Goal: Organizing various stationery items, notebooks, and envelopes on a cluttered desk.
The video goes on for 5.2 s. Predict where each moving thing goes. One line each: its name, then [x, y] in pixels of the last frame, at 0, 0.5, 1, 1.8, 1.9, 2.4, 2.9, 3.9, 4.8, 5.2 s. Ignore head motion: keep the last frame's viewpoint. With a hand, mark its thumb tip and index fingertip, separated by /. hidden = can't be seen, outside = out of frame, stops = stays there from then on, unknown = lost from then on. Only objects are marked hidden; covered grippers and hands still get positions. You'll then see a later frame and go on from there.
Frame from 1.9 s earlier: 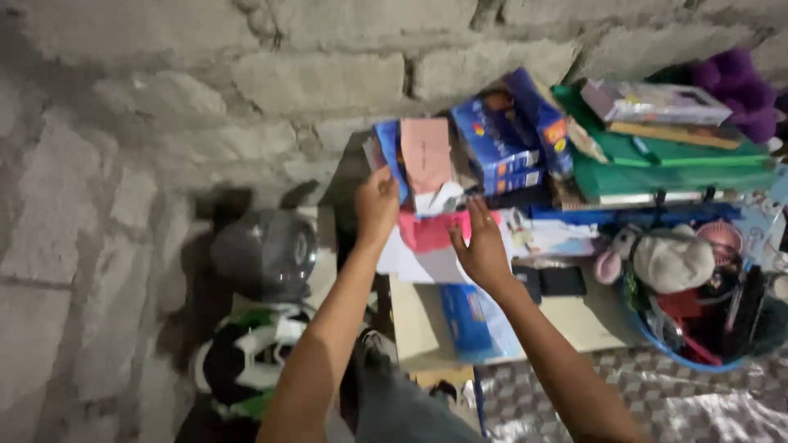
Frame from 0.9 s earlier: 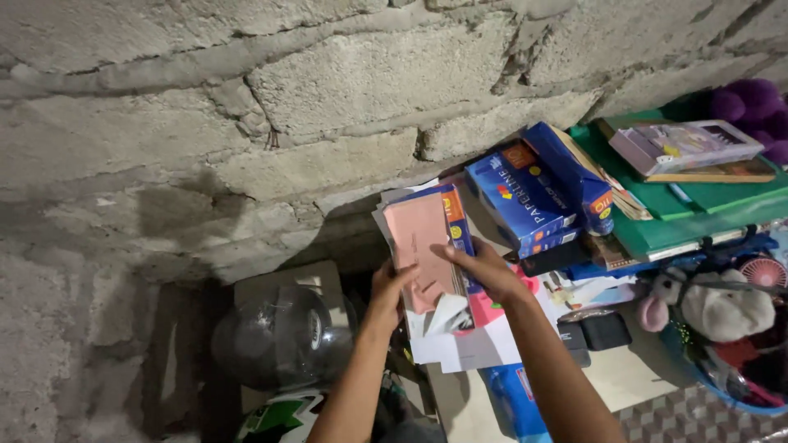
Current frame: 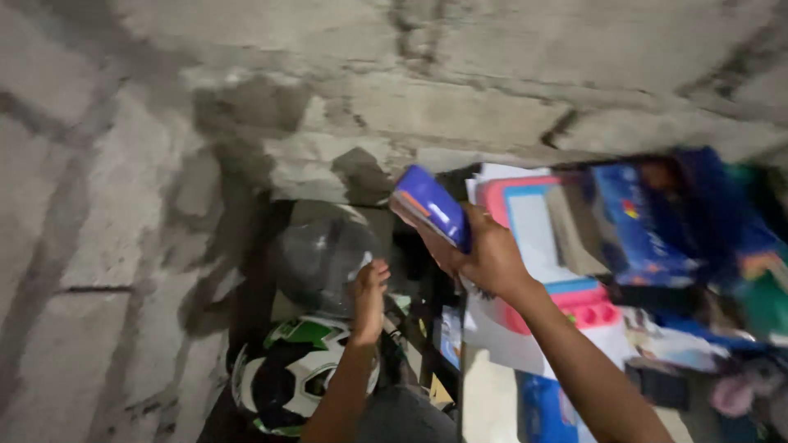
pink envelope bundle: [425, 231] hidden hidden hidden hidden hidden hidden hidden hidden [337, 214]
blue Paperline envelope box: [432, 207] [344, 201] [327, 205] [343, 202] [344, 204] [338, 198] stops
grey motorcycle helmet: [325, 261] [341, 272] [341, 270] [342, 270] [340, 271] [332, 266] stops
left hand: [371, 264]/[381, 260] [331, 302]/[330, 304] [323, 294]/[329, 296] [310, 296]/[318, 300] [312, 294]/[319, 300] [363, 269]/[363, 267] [477, 252]/[478, 243] [636, 234]/[621, 234] [601, 237]/[600, 234] [510, 248]/[514, 242]
right hand: [443, 246]/[458, 209] [385, 212]/[372, 193] [363, 216]/[354, 197] [374, 212]/[376, 213] [376, 217]/[375, 215] [392, 230]/[386, 206] [508, 269]/[548, 242] [666, 274]/[651, 277] [649, 243]/[652, 246] [603, 246]/[650, 254]

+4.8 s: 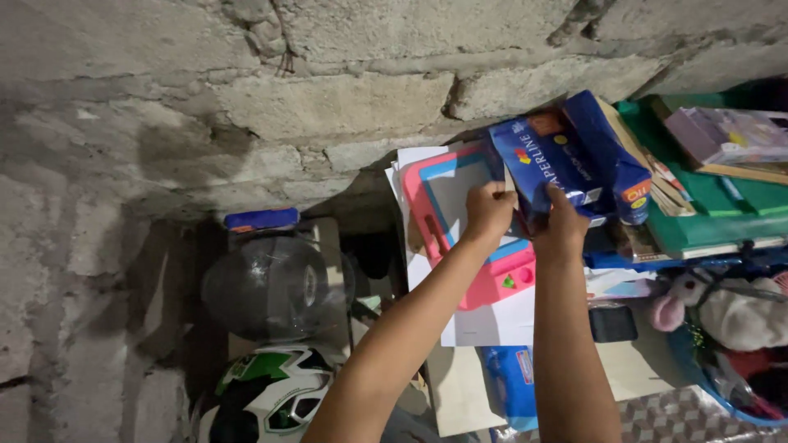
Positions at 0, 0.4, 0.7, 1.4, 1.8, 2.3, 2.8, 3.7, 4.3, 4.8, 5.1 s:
grey motorcycle helmet: [266, 289] [266, 289] [266, 289] [279, 276] [237, 274] [219, 270] [204, 263] outside outside outside outside
blue Paperline envelope box: [542, 167] [526, 167] [506, 166] stops
left hand: [511, 192]/[510, 190] [435, 224]/[438, 217] [270, 274]/[273, 272] [249, 304]/[239, 302] [309, 291]/[267, 276] [255, 274]/[222, 268] [258, 278]/[225, 261] outside outside outside outside
right hand: [553, 187]/[555, 189] [513, 201]/[554, 197] [367, 255]/[386, 228] [342, 257]/[336, 256] [305, 251]/[308, 253] [283, 240]/[273, 251] [264, 234]/[254, 249] outside outside outside [274, 413]/[259, 413]

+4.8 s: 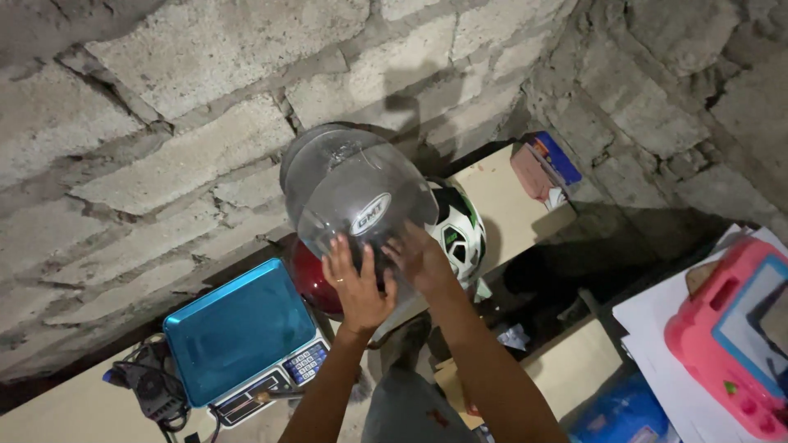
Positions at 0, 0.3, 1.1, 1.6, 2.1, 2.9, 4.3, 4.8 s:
pink envelope bundle: [532, 174] [532, 174] [532, 174] [513, 159] [514, 158] [516, 157] [527, 156] [527, 156]
blue Paperline envelope box: [555, 159] [555, 159] [555, 159] [523, 156] [505, 174] hidden [505, 168] [505, 168]
grey motorcycle helmet: [357, 197] [348, 176] [348, 176] hidden hidden hidden hidden hidden
blue Paperline envelope box: outside outside outside outside outside outside [787, 343] outside
left hand: [387, 272]/[366, 244] [433, 284]/[417, 257] [583, 247]/[579, 246] [513, 187]/[531, 164] [498, 161]/[504, 161] [485, 172]/[481, 169] [770, 343]/[757, 340] [783, 344]/[748, 336]
right hand: [412, 224]/[398, 217] [457, 228]/[443, 219] [631, 299]/[630, 283] [556, 219]/[599, 198] [561, 230]/[595, 219] [562, 224]/[585, 216] [761, 416]/[787, 439] outside/[777, 392]

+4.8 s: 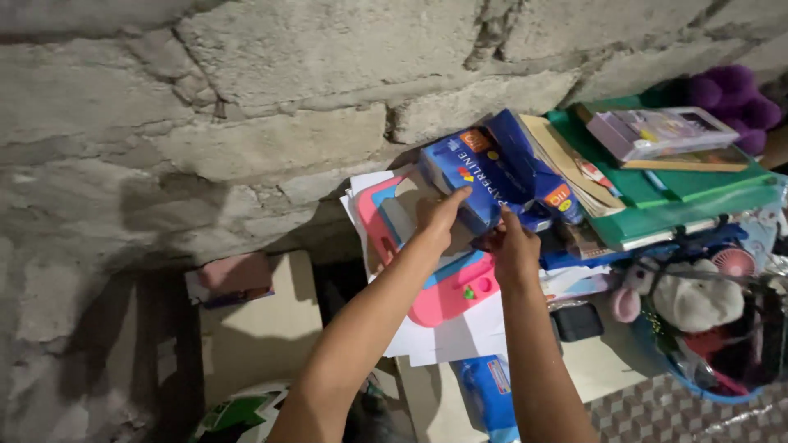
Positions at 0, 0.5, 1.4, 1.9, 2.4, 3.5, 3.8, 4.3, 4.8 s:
blue Paperline envelope box: [468, 181] [455, 193] [424, 214] [431, 216] [466, 205] stops
left hand: [469, 190]/[457, 197] [428, 258]/[431, 265] [415, 232]/[393, 212] [420, 226]/[402, 193] [453, 216]/[455, 184] [449, 220]/[449, 188] [450, 220]/[450, 189] [451, 220]/[450, 189] [457, 218]/[428, 175]
right hand: [505, 210]/[501, 222] [486, 210]/[489, 221] [415, 244]/[422, 222] [463, 229]/[470, 221] [484, 221]/[495, 222] [484, 218]/[503, 197] stops

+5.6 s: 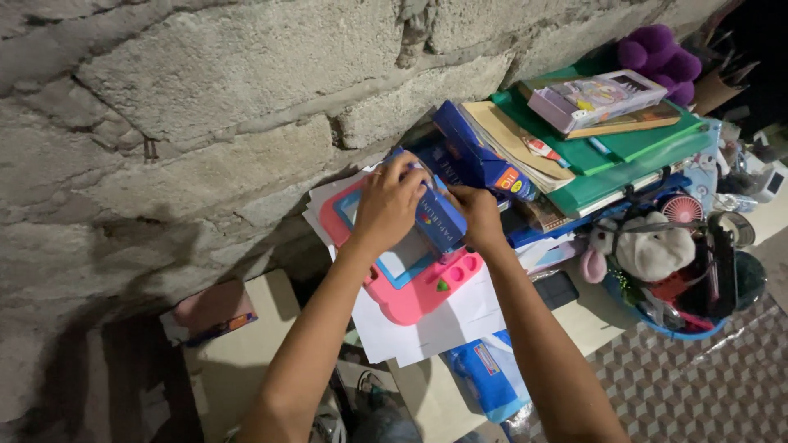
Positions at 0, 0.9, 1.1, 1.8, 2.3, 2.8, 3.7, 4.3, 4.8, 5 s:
pink envelope bundle: [209, 308] [209, 308] [209, 308] hidden hidden hidden [255, 274] [229, 279] [253, 278] [257, 277]
blue Paperline envelope box: [428, 207] [426, 195] [425, 204] [238, 321] [239, 322] [235, 319] [207, 346] [222, 339] [243, 325] [238, 318]
left hand: [424, 189]/[425, 178] [418, 190]/[405, 162] [394, 224]/[374, 208] [249, 331]/[249, 322] [245, 325]/[248, 330] [242, 324]/[244, 323] [209, 355]/[214, 347] [224, 355]/[229, 345] [257, 320]/[258, 333] [262, 317]/[259, 326]
right hand: [442, 193]/[440, 190] [426, 236]/[461, 186] [434, 222]/[464, 190] [297, 300]/[305, 269] [304, 306]/[306, 286] [308, 308]/[311, 293] [280, 270]/[281, 270] [264, 264]/[263, 256] [299, 258]/[301, 254] [302, 262]/[304, 257]

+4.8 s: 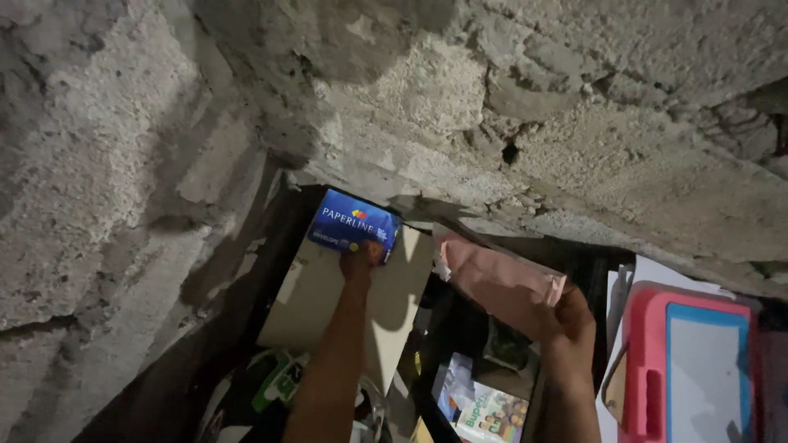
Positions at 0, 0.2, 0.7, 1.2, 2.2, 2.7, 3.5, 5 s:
pink envelope bundle: [497, 282] [500, 283] [575, 332] outside outside stops
blue Paperline envelope box: outside outside outside outside [736, 422] [737, 439] outside outside
white printed envelopes: hidden hidden hidden hidden outside [765, 413] outside outside
left hand: [370, 237]/[358, 245] [376, 240]/[365, 242] [396, 237]/[386, 226] outside [630, 407]/[647, 369] [626, 438]/[643, 377] outside outside
right hand: [539, 297]/[542, 294] [536, 302]/[538, 297] [593, 352]/[596, 337] outside outside outside outside outside

